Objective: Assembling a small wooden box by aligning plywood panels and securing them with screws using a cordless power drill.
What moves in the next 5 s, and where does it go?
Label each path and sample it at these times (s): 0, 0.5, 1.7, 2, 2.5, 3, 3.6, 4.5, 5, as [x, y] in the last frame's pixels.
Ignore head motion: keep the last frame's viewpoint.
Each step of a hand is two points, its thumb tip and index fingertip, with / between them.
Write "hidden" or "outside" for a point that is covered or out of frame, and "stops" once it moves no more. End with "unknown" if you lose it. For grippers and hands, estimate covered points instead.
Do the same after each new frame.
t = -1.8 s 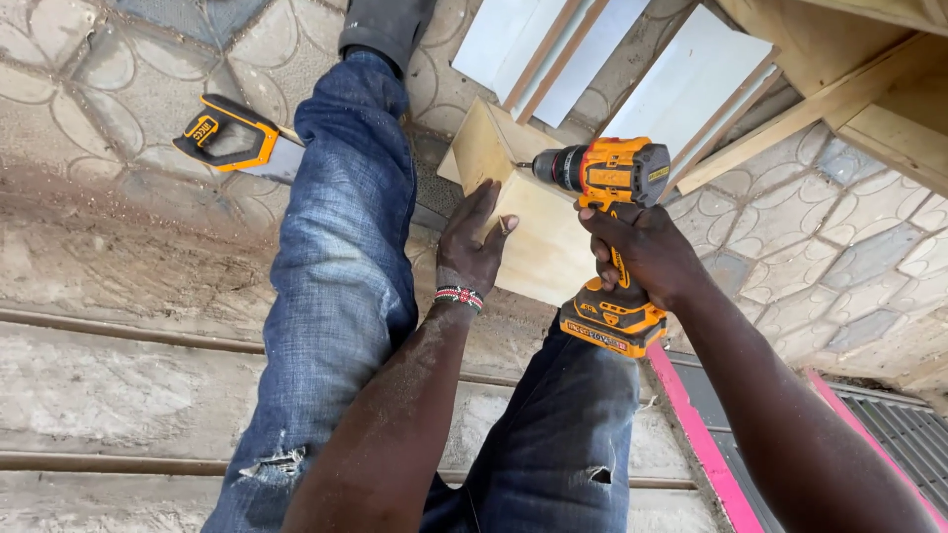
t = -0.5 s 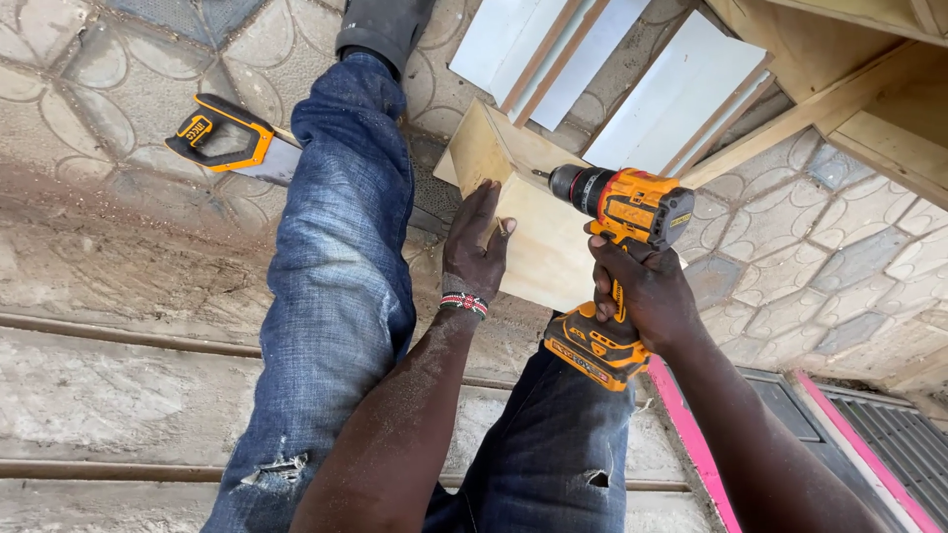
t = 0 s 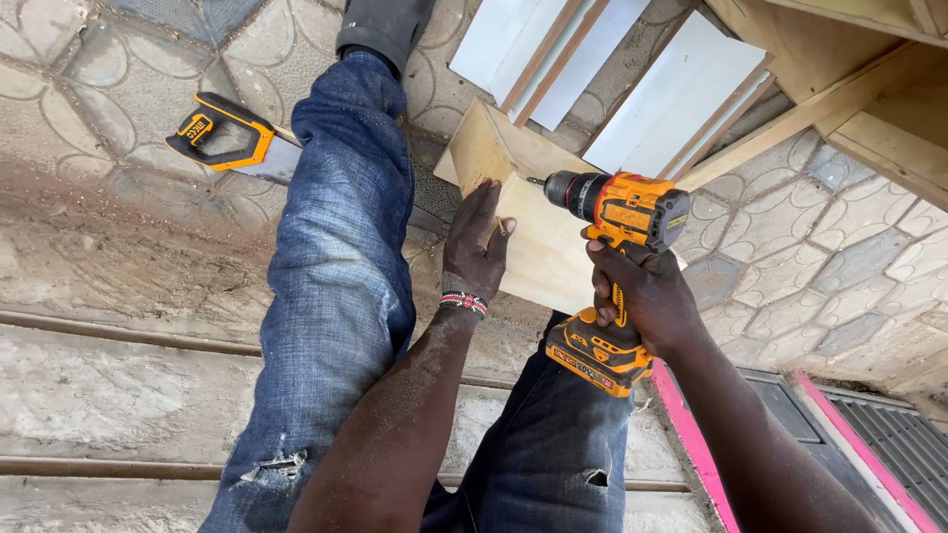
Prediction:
orange cordless drill: [625, 230] [624, 226] [616, 227] [624, 232] [573, 331] [545, 322] [541, 325] [545, 322] [528, 320]
small plywood box: [539, 219] [538, 219] [543, 219] [544, 218] [557, 224] stops
right hand: [583, 240]/[583, 286] [585, 239]/[582, 282] [579, 241]/[575, 288] [585, 240]/[580, 291] [570, 359]/[579, 337] [553, 354]/[564, 303] [548, 361]/[562, 306] [544, 352]/[555, 323] [515, 358]/[525, 335]

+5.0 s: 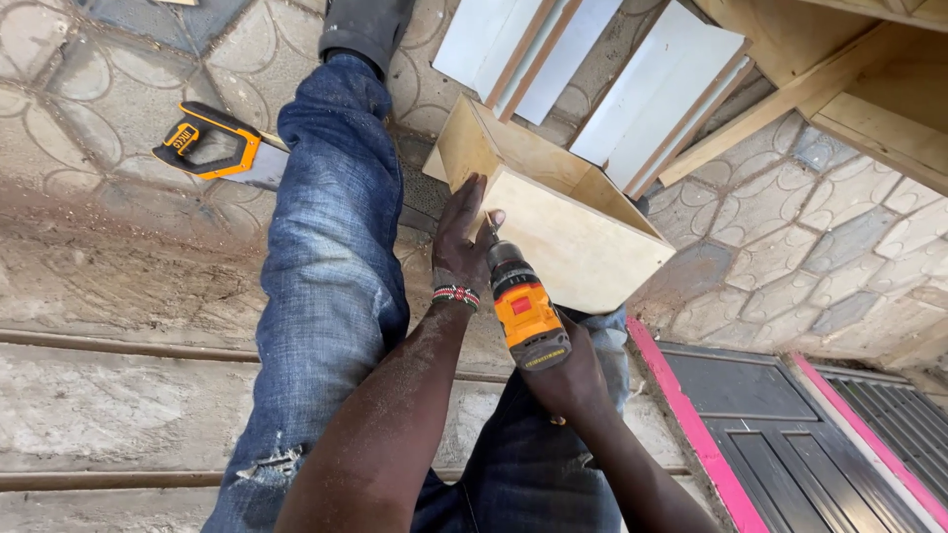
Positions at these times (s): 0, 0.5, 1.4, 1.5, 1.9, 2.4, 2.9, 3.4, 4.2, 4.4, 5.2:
orange cordless drill: [524, 309] [526, 302] [518, 295] [517, 294] [516, 290] [515, 286] [530, 270] [502, 278] [546, 395] [554, 401] [522, 294]
small plywood box: [548, 212] [548, 211] [547, 208] [547, 207] [547, 208] [548, 208] [543, 204] [568, 218] stops
left hand: [500, 212]/[483, 178] [503, 210]/[486, 177] [504, 210]/[484, 176] [505, 211]/[484, 176] [505, 211]/[484, 177] [507, 211]/[486, 176] [507, 213]/[486, 175] [460, 225]/[484, 211] [552, 266]/[559, 283] [555, 264]/[561, 280] [504, 241]/[515, 216]
right hand: [513, 348]/[523, 325] [512, 329]/[524, 325] [512, 328]/[522, 320] [510, 326]/[521, 318] [512, 326]/[520, 317] [511, 323]/[519, 314] [504, 296]/[517, 285] [499, 312]/[516, 283] [505, 307]/[523, 295] [504, 315]/[526, 300] [520, 325]/[530, 286]

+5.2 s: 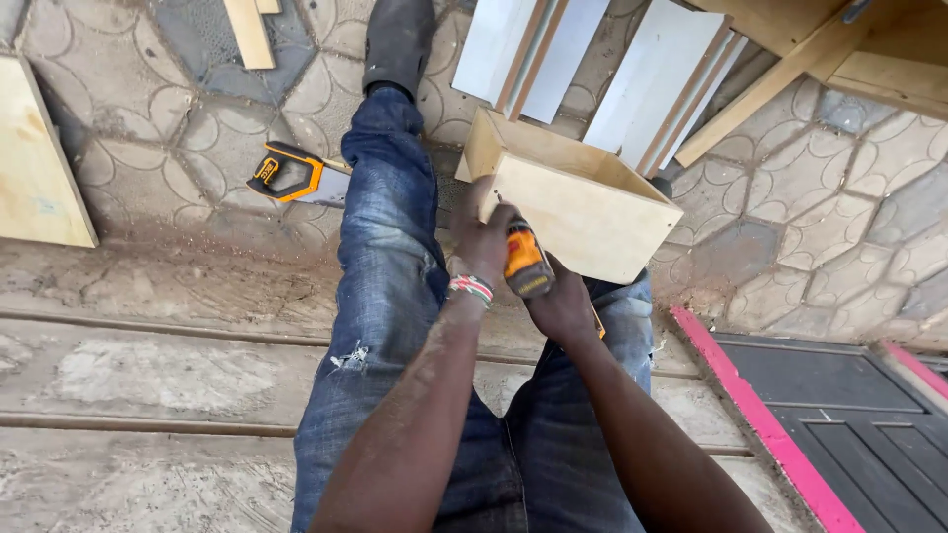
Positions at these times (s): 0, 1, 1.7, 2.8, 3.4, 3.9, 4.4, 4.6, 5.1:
orange cordless drill: [523, 258] [648, 347] [703, 370] hidden hidden hidden hidden hidden hidden
small plywood box: [572, 200] [572, 200] [572, 200] [585, 210] [547, 213] [572, 261] [525, 243] [522, 253] [538, 245]
left hand: [502, 214]/[511, 194] [756, 270]/[772, 240] [814, 292]/[834, 263] [528, 210]/[524, 249] [527, 197]/[511, 167] [543, 252]/[511, 229] [507, 300]/[479, 280] [504, 257]/[478, 212] [566, 231]/[555, 195]
right hand: [520, 280]/[531, 252] [656, 321]/[667, 293] [691, 315]/[725, 287] [873, 102]/[893, 92] [613, 261]/[574, 280] [659, 277]/[622, 278] [571, 243]/[559, 272] [553, 232]/[545, 261] [560, 227]/[549, 254]

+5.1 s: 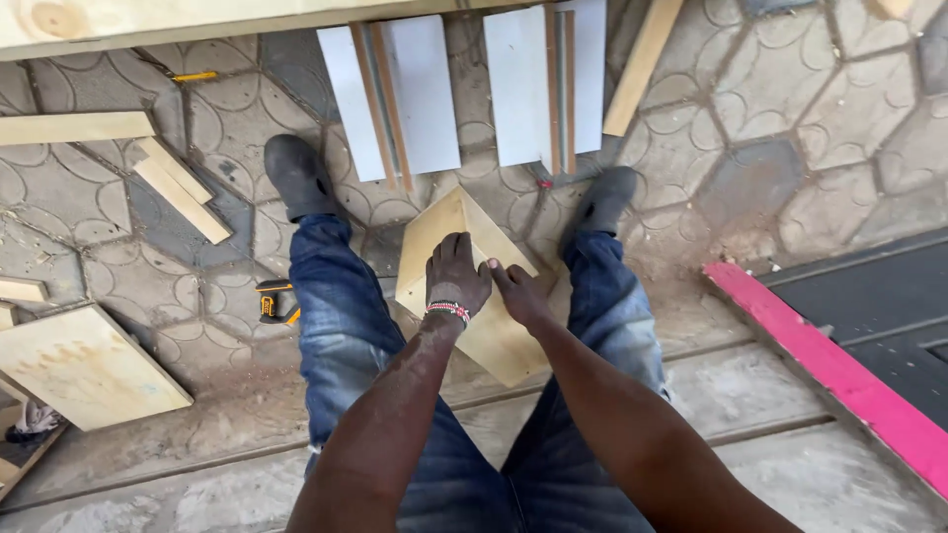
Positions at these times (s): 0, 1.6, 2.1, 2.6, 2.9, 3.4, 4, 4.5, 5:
orange cordless drill: hidden [685, 318] [652, 296] [552, 327] [562, 335] [530, 363] [508, 344] [511, 332] [508, 331]
small plywood box: [477, 284] [471, 266] stops
small screw: hidden hidden hidden [465, 230] [466, 236] [470, 261] hidden hidden hidden
right hand: [489, 260]/[500, 284] [641, 324]/[655, 336] [601, 336]/[599, 323] [544, 345]/[545, 320] [554, 360]/[561, 327] [525, 381]/[532, 320] [503, 369]/[514, 329] [500, 347]/[515, 318] [499, 345]/[516, 318]

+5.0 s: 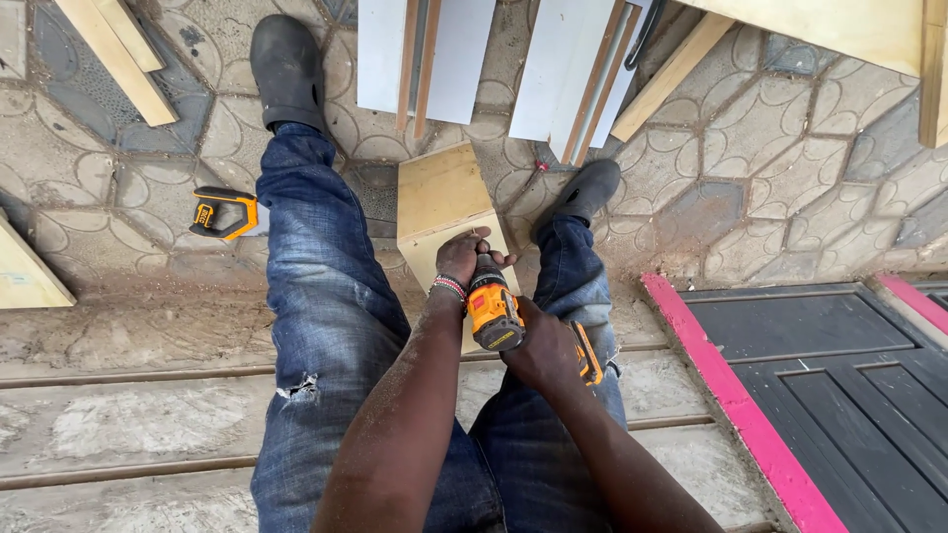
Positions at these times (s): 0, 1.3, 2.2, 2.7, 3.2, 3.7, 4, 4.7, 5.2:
orange cordless drill: [495, 311] [498, 310] [501, 305] [500, 303] [507, 308] [526, 294] [526, 293] [521, 288] [517, 285]
left hand: [490, 237]/[502, 232] [485, 234]/[498, 227] [482, 239]/[501, 242] [481, 239]/[502, 231] [506, 236]/[497, 228] [513, 271]/[526, 278] [512, 269]/[526, 278] [509, 264]/[523, 273] [508, 262]/[523, 268]
right hand: [495, 327]/[509, 302] [495, 329]/[503, 301] [499, 325]/[503, 304] [496, 316]/[503, 300] [491, 317]/[503, 294] [507, 314]/[510, 303] [504, 308]/[511, 300] [498, 305]/[509, 296] [497, 301]/[510, 293]

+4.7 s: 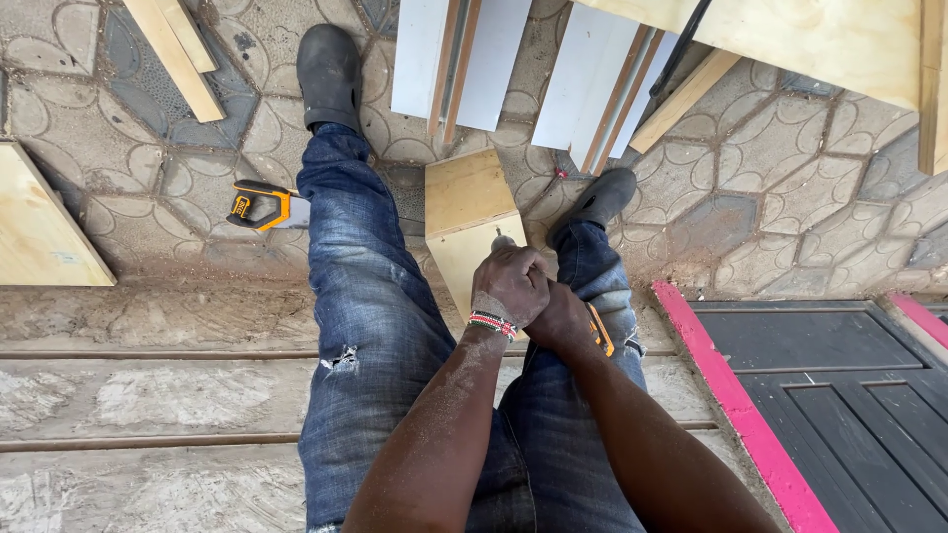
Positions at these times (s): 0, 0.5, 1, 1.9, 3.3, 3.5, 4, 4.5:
orange cordless drill: [539, 287] [535, 285] [533, 284] [549, 277] [525, 284] [610, 284] outside outside
small plywood box: [472, 232] [472, 232] [472, 232] [472, 232] [472, 232] [488, 256] [491, 254] [497, 257]
left hand: [530, 265]/[542, 273] [528, 263]/[542, 269] [522, 264]/[538, 269] [514, 255]/[532, 265] [497, 245]/[508, 230] [460, 235]/[468, 229] [448, 237]/[441, 233] [445, 241]/[442, 238]
right hand: [516, 303]/[526, 295] [515, 299]/[527, 292] [508, 296]/[527, 293] [523, 294]/[534, 306] [541, 302]/[537, 270] [612, 303]/[609, 268] outside outside

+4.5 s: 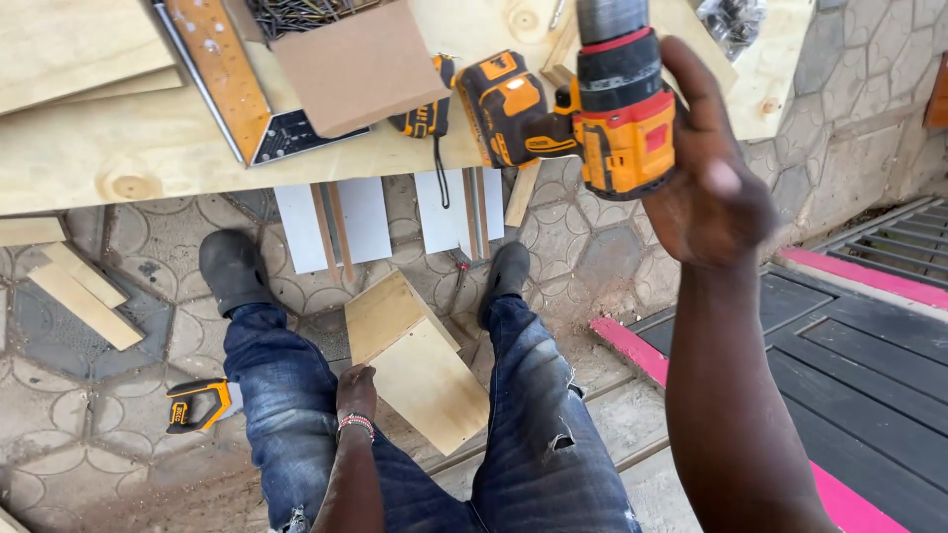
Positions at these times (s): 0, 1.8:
orange cordless drill: [592, 118] [565, 117]
small plywood box: [416, 360] [400, 417]
left hand: [371, 364]/[369, 363] [336, 456]/[330, 413]
right hand: [689, 190]/[657, 49] [450, 394]/[465, 397]

